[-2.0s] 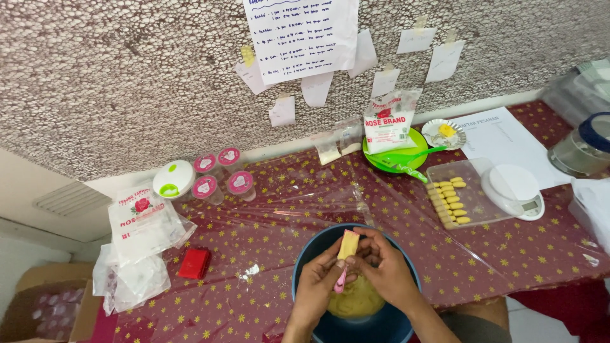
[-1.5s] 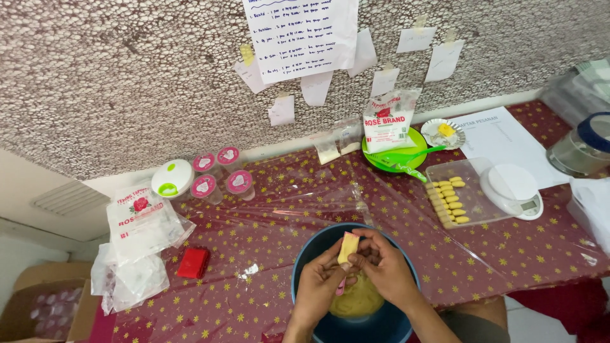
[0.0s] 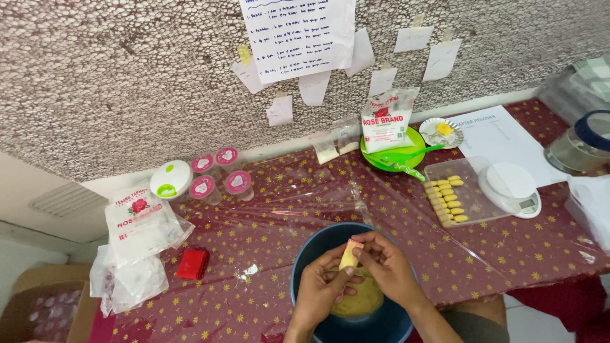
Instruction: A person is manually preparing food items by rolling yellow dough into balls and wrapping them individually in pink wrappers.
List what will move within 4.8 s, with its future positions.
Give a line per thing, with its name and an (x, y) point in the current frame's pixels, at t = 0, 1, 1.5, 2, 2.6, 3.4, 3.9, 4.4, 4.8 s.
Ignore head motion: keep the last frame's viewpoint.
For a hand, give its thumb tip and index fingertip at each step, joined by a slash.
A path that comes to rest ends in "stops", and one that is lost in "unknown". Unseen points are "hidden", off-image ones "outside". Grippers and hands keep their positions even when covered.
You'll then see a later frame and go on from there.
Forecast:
small yellow dough piece: (351, 254) (349, 256) (347, 253) (348, 253) (350, 249) (354, 246) (358, 245) (363, 245) (353, 243)
left hand: (353, 268)/(351, 244) (350, 263)/(349, 242) (340, 259)/(343, 240) (341, 261)/(344, 239) (338, 259)/(342, 237) (345, 267)/(346, 237) (348, 266)/(348, 237) (352, 266)/(350, 236) (341, 257)/(345, 237)
right hand: (355, 250)/(351, 243) (356, 245)/(349, 244) (356, 249)/(347, 235) (353, 254)/(348, 236) (348, 260)/(346, 229) (344, 260)/(349, 226) (347, 255)/(352, 228) (352, 251)/(355, 231) (349, 256)/(351, 227)

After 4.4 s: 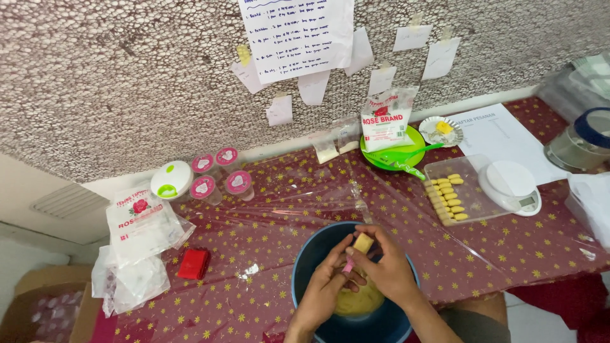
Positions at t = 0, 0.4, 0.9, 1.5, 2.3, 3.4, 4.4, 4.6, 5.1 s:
left hand: (351, 264)/(349, 235) (341, 256)/(344, 235) (341, 256)/(342, 240) (348, 260)/(348, 240) (341, 257)/(345, 246) (344, 262)/(350, 248) (338, 256)/(341, 238) (338, 258)/(344, 236) (342, 261)/(352, 241)

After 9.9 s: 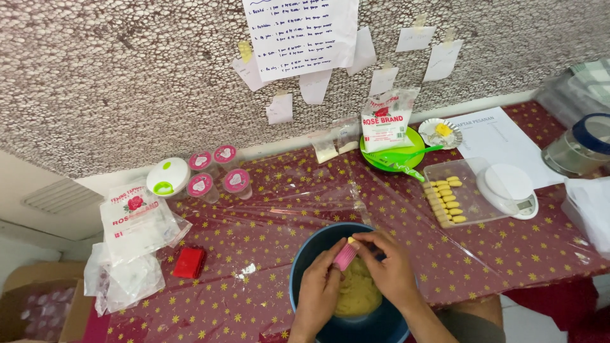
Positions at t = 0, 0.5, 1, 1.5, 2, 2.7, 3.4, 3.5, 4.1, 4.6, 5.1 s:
pink ridged plastic paddle mold: (344, 257) (345, 258) (326, 257) (319, 254) stops
small yellow dough piece: (352, 240) (355, 237) (347, 254) (341, 255) (340, 257) (342, 253) (352, 246) (375, 230) (460, 189) stops
left hand: (335, 266)/(346, 238) (334, 264)/(344, 240) (343, 260)/(341, 242) (337, 256)/(335, 252) (333, 253)/(337, 254) (333, 256)/(338, 247) (333, 255)/(334, 245) stops
right hand: (354, 246)/(351, 238) (358, 244)/(353, 233) (351, 250)/(344, 253) (343, 264)/(337, 253) (345, 262)/(342, 256) (351, 252)/(345, 252) (353, 251)/(352, 241) (378, 237)/(376, 223) (468, 192)/(461, 185) stops

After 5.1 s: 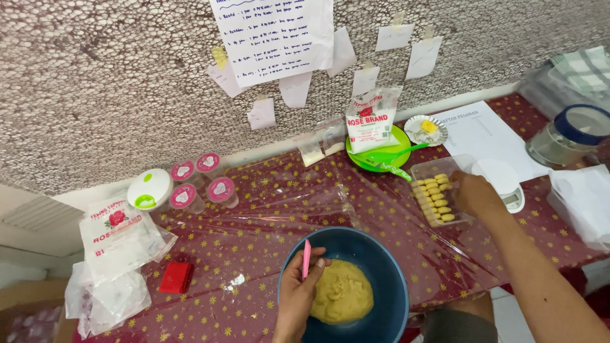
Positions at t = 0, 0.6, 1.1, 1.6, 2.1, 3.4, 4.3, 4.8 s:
pink ridged plastic paddle mold: (306, 258) (301, 255) (304, 258) (322, 264) (322, 261) hidden (296, 259) (310, 269)
small yellow dough piece: hidden hidden hidden (346, 275) (355, 249) hidden hidden hidden
left hand: (322, 260)/(324, 249) (314, 254)/(312, 240) (319, 257)/(318, 246) (334, 266)/(329, 269) (335, 266)/(328, 263) (314, 262)/(296, 239) (307, 280)/(326, 254) (301, 264)/(331, 241)
right hand: (455, 186)/(448, 180) (353, 291)/(345, 280) (356, 294)/(344, 290) (357, 278)/(340, 277) (355, 259)/(351, 246) outside/(268, 291) outside/(276, 293) (317, 291)/(290, 260)

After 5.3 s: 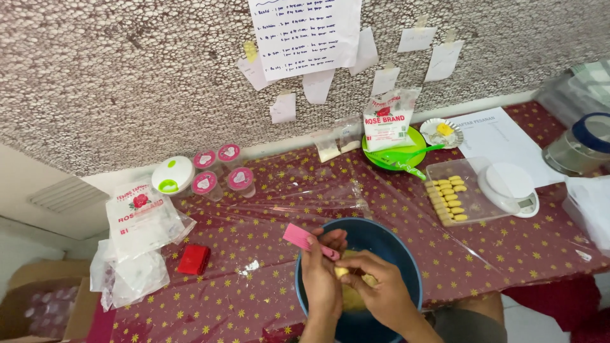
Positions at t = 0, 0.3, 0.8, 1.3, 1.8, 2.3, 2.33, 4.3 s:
pink ridged plastic paddle mold: (303, 239) (333, 252) (327, 256) (329, 263) (307, 252) (313, 253) (312, 253) (321, 243)
small yellow dough piece: (341, 272) (353, 261) (344, 269) (348, 278) (333, 259) (334, 256) (334, 257) hidden
left hand: (309, 239)/(322, 232) (341, 255)/(352, 255) (354, 266)/(351, 264) (355, 278)/(348, 272) (327, 255)/(333, 252) (335, 257)/(336, 245) (334, 256)/(336, 247) (316, 266)/(342, 240)
right hand: (341, 276)/(336, 265) (357, 263)/(352, 255) (361, 268)/(354, 271) (364, 293)/(367, 290) (354, 273)/(352, 275) (354, 284)/(351, 285) (356, 284)/(350, 284) (302, 334)/(279, 268)

